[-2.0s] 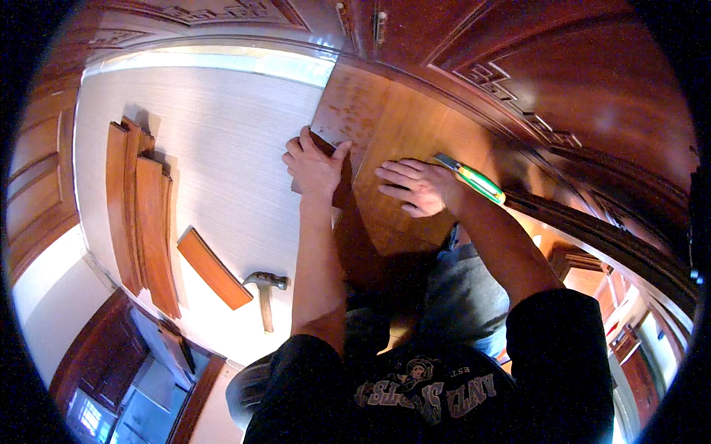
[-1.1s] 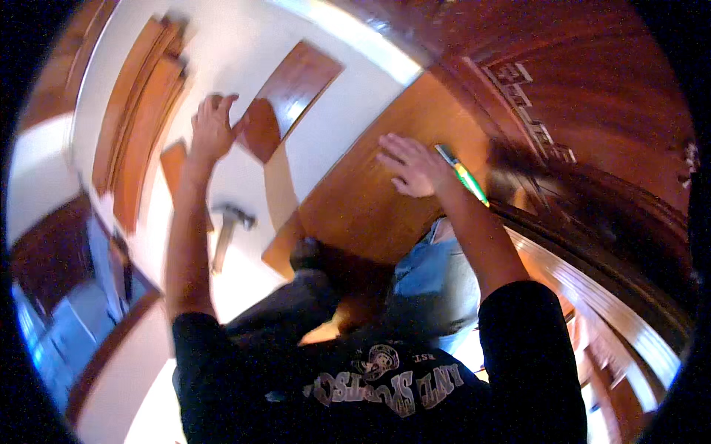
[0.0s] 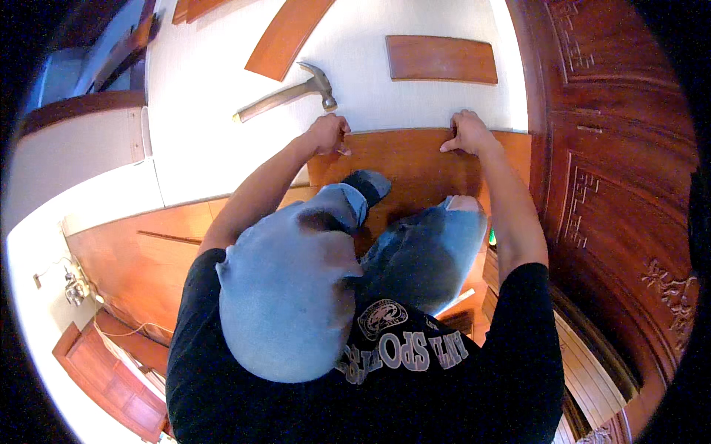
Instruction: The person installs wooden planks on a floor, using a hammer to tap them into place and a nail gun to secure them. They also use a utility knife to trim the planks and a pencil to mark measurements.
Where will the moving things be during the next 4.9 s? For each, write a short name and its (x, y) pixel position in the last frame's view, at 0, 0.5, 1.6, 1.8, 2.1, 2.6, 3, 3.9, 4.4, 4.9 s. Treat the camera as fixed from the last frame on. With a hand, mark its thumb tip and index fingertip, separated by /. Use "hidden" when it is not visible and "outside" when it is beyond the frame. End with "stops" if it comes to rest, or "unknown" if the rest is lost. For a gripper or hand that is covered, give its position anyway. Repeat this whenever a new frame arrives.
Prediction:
long wooden floor plank: (420, 153) (419, 155) (406, 129) (405, 132) (371, 132) (300, 145) (301, 147) (299, 154) stops
green and yellow utility knife: (492, 234) (492, 234) (492, 234) (492, 234) (500, 209) (498, 171) (410, 140) (405, 131) stops
left hand: (346, 155)/(343, 135) (332, 144)/(323, 134) (305, 139)/(298, 118) (345, 159)/(356, 111) (293, 167)/(305, 125) (274, 154)/(283, 124) (369, 144)/(378, 138) (375, 145)/(381, 136) stops
right hand: (447, 153)/(458, 131) (419, 124)/(429, 124) (369, 118)/(374, 100) (385, 127)/(394, 111) (498, 200)/(512, 196) (482, 181)/(496, 176) (403, 146)/(413, 140) (399, 129)/(408, 128) stops

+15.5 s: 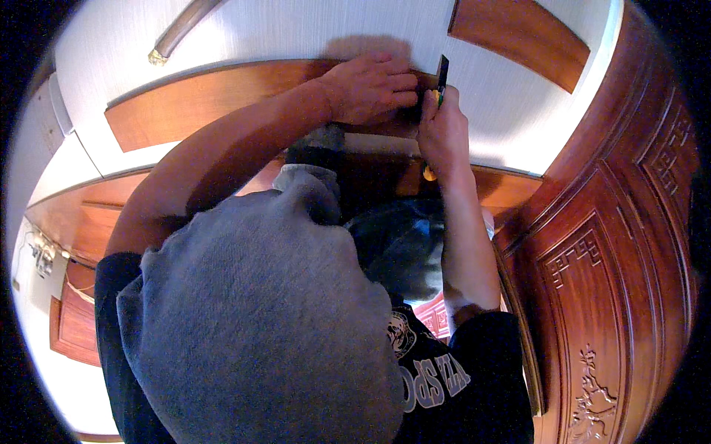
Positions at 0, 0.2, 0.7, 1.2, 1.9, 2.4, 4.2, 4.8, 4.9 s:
long wooden floor plank: (269, 94) (269, 94) (268, 93) (267, 92) (271, 93) (283, 93) (451, 123) (423, 102) (421, 97)
green and yellow utility knife: (439, 101) (439, 100) (438, 100) (435, 100) (460, 113) (491, 124) (487, 205) stops
left hand: (393, 107)/(406, 97) (392, 109)/(406, 99) (394, 108)/(407, 96) (392, 107)/(406, 96) (386, 108)/(393, 99) (285, 107)/(297, 71) (442, 146)/(482, 114) (377, 84)/(376, 60) (377, 80)/(372, 58)
right hand: (429, 92)/(437, 95) (430, 92)/(438, 95) (429, 91)/(436, 95) (426, 92)/(436, 97) (452, 110)/(457, 111) (505, 117)/(498, 105) (462, 209)/(468, 200) stops

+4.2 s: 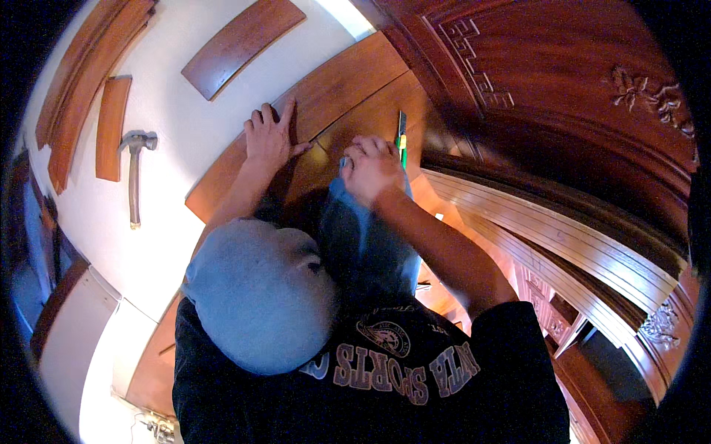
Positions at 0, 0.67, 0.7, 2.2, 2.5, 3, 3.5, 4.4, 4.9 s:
short reddish-brown wooden plank: (242, 46) (242, 46) (242, 46) (242, 46) (242, 46) (242, 46) (242, 46) (233, 34) (214, 17)
long wooden floor plank: (291, 125) (276, 135) (272, 134) (289, 122) stops
claw hammer: (134, 169) (134, 169) (134, 169) (134, 169) (134, 169) (134, 169) (134, 169) (134, 169) (146, 178)
left hand: (304, 144)/(292, 99) (240, 154)/(231, 144) (239, 153)/(230, 145) (238, 149)/(233, 144) (240, 149)/(234, 144) (238, 150)/(231, 142) (241, 155)/(235, 142) (223, 71)/(202, 48) (151, 179)/(140, 171)
right hand: (349, 162)/(351, 153) (348, 162)/(351, 154) (345, 161)/(349, 153) (346, 163)/(351, 153) (349, 163)/(353, 154) (351, 162)/(356, 155) (346, 163)/(352, 155) (345, 139)/(350, 127) (357, 121)/(349, 95)

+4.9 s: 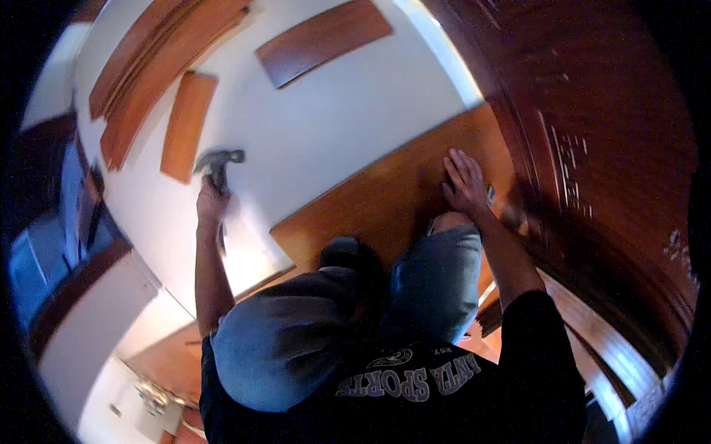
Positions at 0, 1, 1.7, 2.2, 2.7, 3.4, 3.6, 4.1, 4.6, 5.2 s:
claw hammer: (219, 189) (279, 174) (249, 264) (247, 263) (249, 264) (268, 171) (293, 168) (235, 207) stops
left hand: (224, 190)/(212, 179) (278, 180)/(270, 158) (250, 264)/(233, 259) (248, 263)/(231, 257) (249, 263)/(231, 257) (271, 174)/(263, 150) (298, 171)/(302, 148) (216, 276)/(204, 266) (297, 349)/(289, 345) (268, 235)/(268, 222)

